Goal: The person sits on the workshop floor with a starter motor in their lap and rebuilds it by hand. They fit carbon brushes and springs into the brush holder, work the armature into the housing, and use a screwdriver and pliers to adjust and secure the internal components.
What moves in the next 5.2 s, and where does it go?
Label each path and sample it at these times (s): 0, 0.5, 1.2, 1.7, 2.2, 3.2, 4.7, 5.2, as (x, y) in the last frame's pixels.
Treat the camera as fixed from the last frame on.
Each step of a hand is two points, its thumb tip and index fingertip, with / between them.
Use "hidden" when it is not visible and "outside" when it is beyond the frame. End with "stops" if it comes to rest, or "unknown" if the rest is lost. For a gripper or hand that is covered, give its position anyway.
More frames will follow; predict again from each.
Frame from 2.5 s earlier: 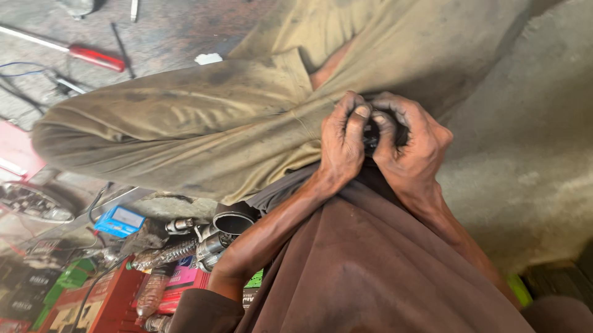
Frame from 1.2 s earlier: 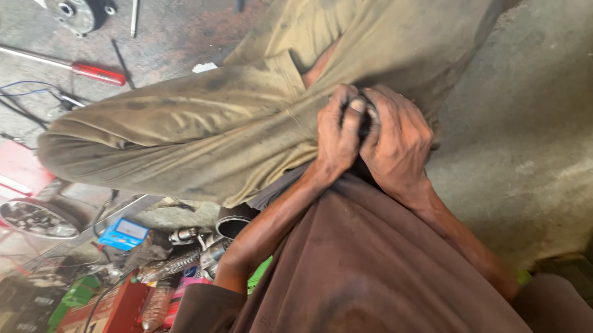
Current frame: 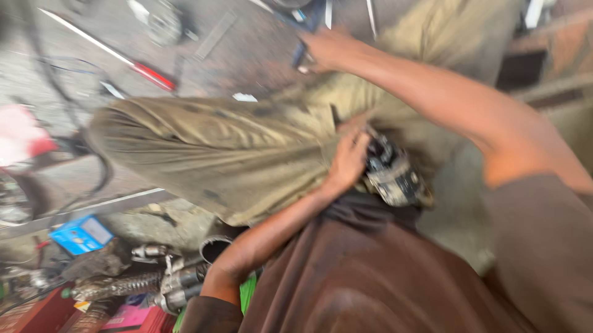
starter motor with brush holder: (390, 171) (402, 177) (388, 180) (386, 178) (393, 169) (403, 187) (386, 175) (385, 175)
olive-handled screwdriver: hidden (480, 72) (433, 167) (422, 180) (384, 170) (474, 161) (409, 146) (410, 144)
left hand: (366, 134)/(371, 135) (375, 137)/(375, 145) (368, 141)/(368, 150) (374, 141)/(370, 149) (376, 142)/(372, 149) (378, 150)/(375, 157) (363, 146)/(369, 128) (356, 144)/(369, 122)
right hand: (302, 75)/(297, 34) (498, 70)/(493, 55) (408, 156)/(431, 155) (400, 169)/(415, 160) (369, 187)/(372, 184) (430, 151)/(439, 134) (383, 145)/(387, 129) (380, 145)/(386, 120)

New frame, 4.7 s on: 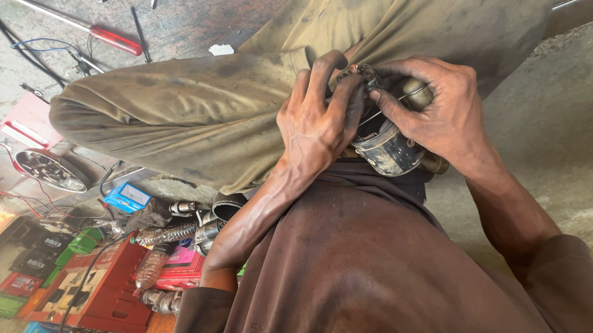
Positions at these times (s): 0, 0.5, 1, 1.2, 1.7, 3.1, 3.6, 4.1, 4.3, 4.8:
starter motor with brush holder: (382, 137) (382, 136) (385, 132) (389, 134) (399, 122) (389, 115) (379, 97) (374, 106) stops
olive-handled screwdriver: (414, 94) (414, 92) (424, 93) (430, 91) (453, 91) hidden (485, 87) (473, 71) (475, 65) (471, 68)
left hand: (354, 98)/(357, 75) (348, 94)/(358, 65) (347, 76)/(341, 56) (352, 99)/(345, 71) (374, 73)/(370, 52) (397, 55)/(384, 19) (408, 37)/outside (411, 56)/(415, 2) (416, 63)/(422, 5) (417, 60)/(424, 6)
right hand: (378, 96)/(383, 73) (373, 98)/(379, 61) (386, 96)/(384, 67) (392, 95)/(389, 70) (406, 86)/(406, 60) (373, 160)/(400, 108) (440, 72)/(454, 62) (431, 67)/(439, 37) (432, 68)/(438, 29) (433, 76)/(440, 40)

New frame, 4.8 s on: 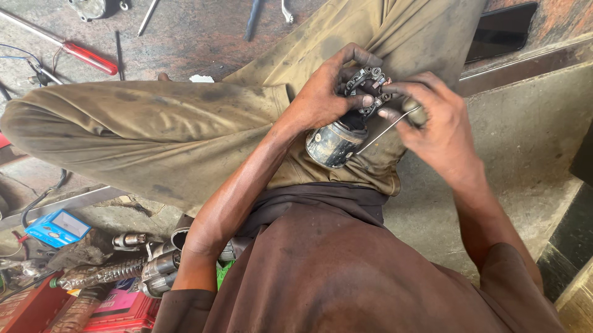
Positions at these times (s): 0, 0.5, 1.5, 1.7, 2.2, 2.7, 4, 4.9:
olive-handled screwdriver: (412, 111) (474, 113) (440, 88) (455, 97) (421, 128) (408, 135) (406, 135) (404, 122)
left hand: (373, 103)/(377, 64) (370, 103)/(377, 65) (381, 103)/(388, 63) (379, 119)/(386, 64) (379, 113)/(388, 63) (372, 112)/(390, 61) (378, 108)/(400, 45) (375, 104)/(396, 51)
right hand: (386, 116)/(390, 89) (433, 105)/(450, 94) (411, 83)/(424, 73) (435, 99)/(447, 87) (401, 115)/(402, 92) (382, 127)/(387, 93) (392, 119)/(394, 94) (386, 118)/(389, 92)

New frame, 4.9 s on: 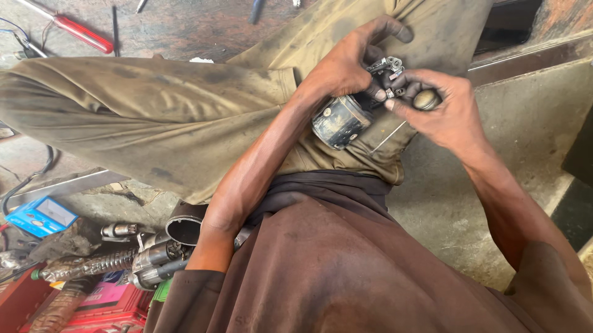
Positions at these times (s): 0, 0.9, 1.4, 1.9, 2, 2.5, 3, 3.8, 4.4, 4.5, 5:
starter motor with brush holder: (348, 114) (347, 103) (340, 105) (340, 104) (338, 105) (337, 105) (339, 106) (337, 102) (335, 96) (335, 96) (342, 107)
olive-handled screwdriver: (423, 100) (421, 97) (413, 95) (413, 95) (415, 94) (474, 162) stops
left hand: (381, 94)/(404, 40) (382, 86)/(406, 28) (380, 88)/(395, 33) (372, 88)/(391, 28) (370, 87)/(392, 27) (373, 88)/(387, 30) (371, 87)/(380, 32) (361, 72)/(373, 25) (362, 75)/(369, 25) (359, 73)/(368, 21) (378, 85)/(383, 30)
right hand: (391, 108)/(395, 82) (395, 99)/(399, 68) (385, 98)/(410, 57) (383, 91)/(400, 45) (383, 97)/(407, 53) (429, 123)/(450, 106) (397, 105)/(390, 81) (383, 101)/(390, 73) (380, 90)/(389, 57) (391, 83)/(412, 50) (379, 100)/(413, 63)

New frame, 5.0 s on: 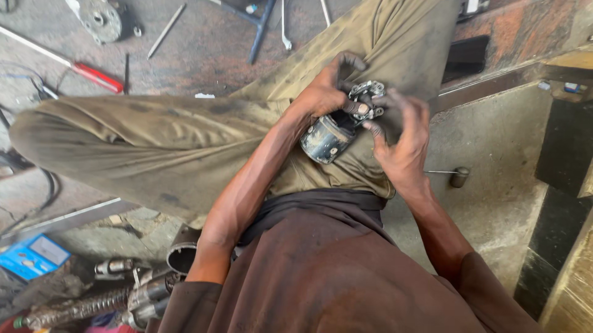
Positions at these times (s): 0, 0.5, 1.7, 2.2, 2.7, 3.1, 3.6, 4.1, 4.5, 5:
starter motor with brush holder: (334, 131) (336, 131) (360, 117) (357, 114) (354, 118) (354, 117) (356, 117) (351, 109) (353, 105) (356, 113)
left hand: (364, 111)/(364, 65) (366, 110)/(365, 67) (356, 129)/(360, 104) (361, 126)/(363, 109) (358, 127)/(358, 111) (356, 123)/(354, 105) (359, 127)/(356, 110) (359, 130)/(355, 112) (361, 124)/(361, 107) (360, 123)/(363, 107)
right hand: (367, 122)/(393, 89) (373, 118)/(392, 100) (372, 129)/(384, 112) (370, 126)/(377, 98) (368, 121)/(377, 98) (367, 125)/(382, 106) (374, 123)/(379, 110) (365, 122)/(372, 115) (374, 122)/(374, 113) (365, 132)/(371, 109)

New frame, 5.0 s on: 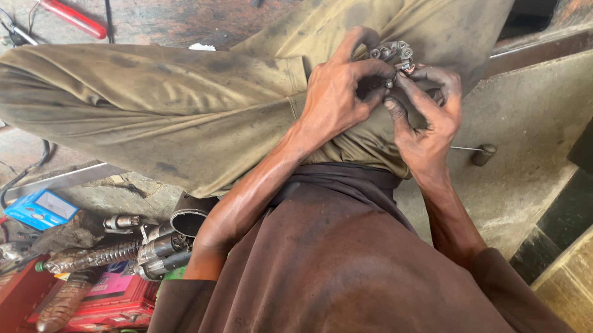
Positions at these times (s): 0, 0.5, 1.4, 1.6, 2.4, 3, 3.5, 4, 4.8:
starter motor with brush holder: (380, 79) (378, 76) (350, 111) (348, 112) (348, 108) (347, 107) (344, 108) (343, 108) (346, 104)
left hand: (383, 92)/(390, 73) (381, 89)/(388, 70) (383, 93)/(381, 69) (377, 94)/(380, 71) (375, 75)/(378, 60) (373, 76)/(377, 55) (367, 78)/(375, 59) (370, 77)/(374, 61) (380, 76)/(385, 63)
right hand: (388, 102)/(399, 76) (396, 99)/(398, 80) (391, 94)/(394, 76) (389, 92)/(394, 77) (381, 86)/(393, 69) (378, 82)/(393, 67) (377, 82)/(396, 52) (379, 81)/(400, 49) (392, 80)/(401, 69)

